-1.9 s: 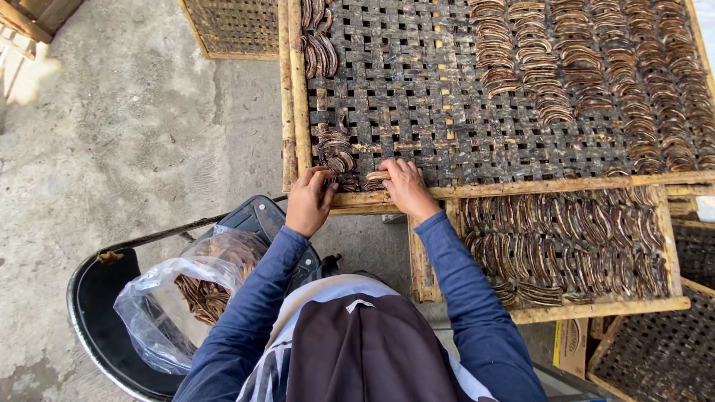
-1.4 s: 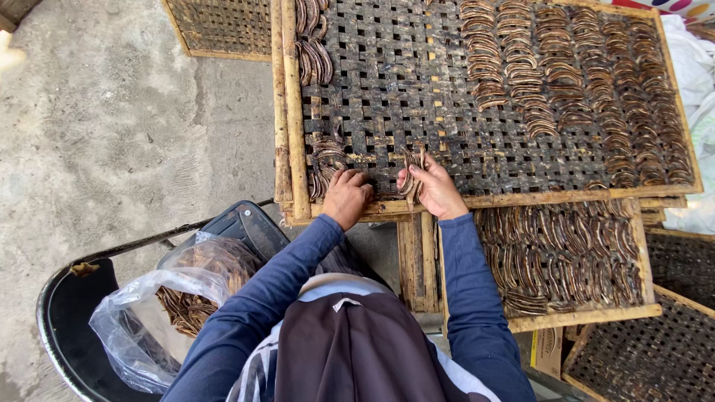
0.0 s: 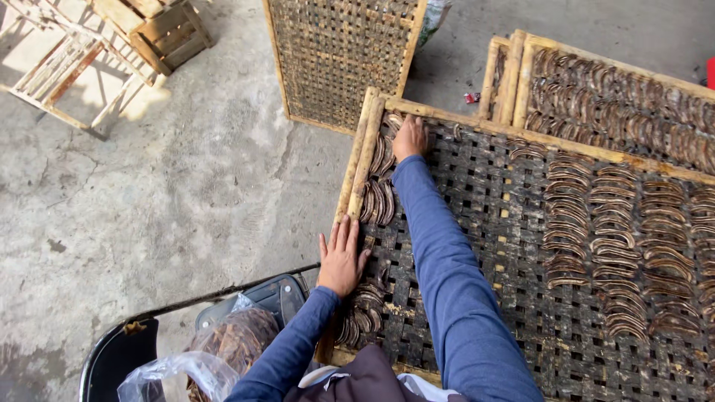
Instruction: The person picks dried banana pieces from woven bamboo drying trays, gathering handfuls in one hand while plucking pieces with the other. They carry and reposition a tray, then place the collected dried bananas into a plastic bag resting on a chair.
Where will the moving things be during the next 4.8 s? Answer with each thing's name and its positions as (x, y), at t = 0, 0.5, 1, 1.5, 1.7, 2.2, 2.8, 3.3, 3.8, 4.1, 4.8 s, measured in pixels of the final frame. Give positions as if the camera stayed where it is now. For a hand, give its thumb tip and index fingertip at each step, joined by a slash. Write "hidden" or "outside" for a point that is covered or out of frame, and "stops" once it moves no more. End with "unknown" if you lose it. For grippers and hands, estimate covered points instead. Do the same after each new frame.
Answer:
bunch of dried banana pieces: (414, 180) (390, 123) (369, 218) (382, 247) (378, 249) (360, 261) (346, 269) (335, 274) (347, 269) (358, 269) (339, 262)
curved dried banana piece: hidden hidden hidden (365, 225) (368, 228) (414, 188) (452, 266) stops
left hand: (368, 251)/(352, 219) (369, 250)/(354, 218) (376, 210)/(390, 208) (367, 219)/(384, 218) (366, 220)/(388, 218) (351, 226)/(362, 230) (340, 235)/(345, 243) (327, 242)/(333, 251) (338, 238)/(351, 239) (353, 231)/(369, 232) (336, 238)/(343, 239)
right hand: (400, 119)/(405, 106) (388, 129)/(394, 116) (378, 228)/(381, 207) (389, 219)/(389, 211) (375, 229)/(380, 213) (422, 183)/(420, 176) (431, 184)/(421, 167) (397, 161)/(388, 157) (395, 194)/(401, 188) (361, 249)/(362, 227) (361, 187)/(371, 175)

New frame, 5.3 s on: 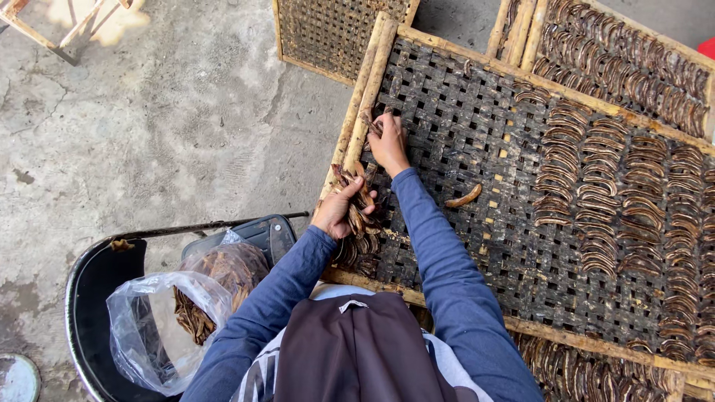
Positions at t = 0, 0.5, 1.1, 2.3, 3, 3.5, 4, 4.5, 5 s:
bunch of dried banana pieces: (356, 203) (383, 221) (356, 213) (333, 231) (296, 239) (293, 244) (302, 255) (308, 266) (314, 265)
left hand: (358, 179)/(364, 182) (397, 207)/(403, 209) (352, 182)/(368, 185) (340, 211)/(350, 209) (291, 212)/(300, 213) (288, 220)/(298, 220) (292, 229)/(306, 227) (300, 241)/(315, 238) (307, 238)/(320, 237)
right hand: (369, 128)/(377, 115) (402, 124)/(399, 118) (455, 212)/(463, 208) (417, 221)/(423, 210) (362, 225)/(371, 211) (341, 245)/(363, 228) (349, 248)/(359, 228) (385, 233)/(385, 219) (373, 238)/(379, 218)

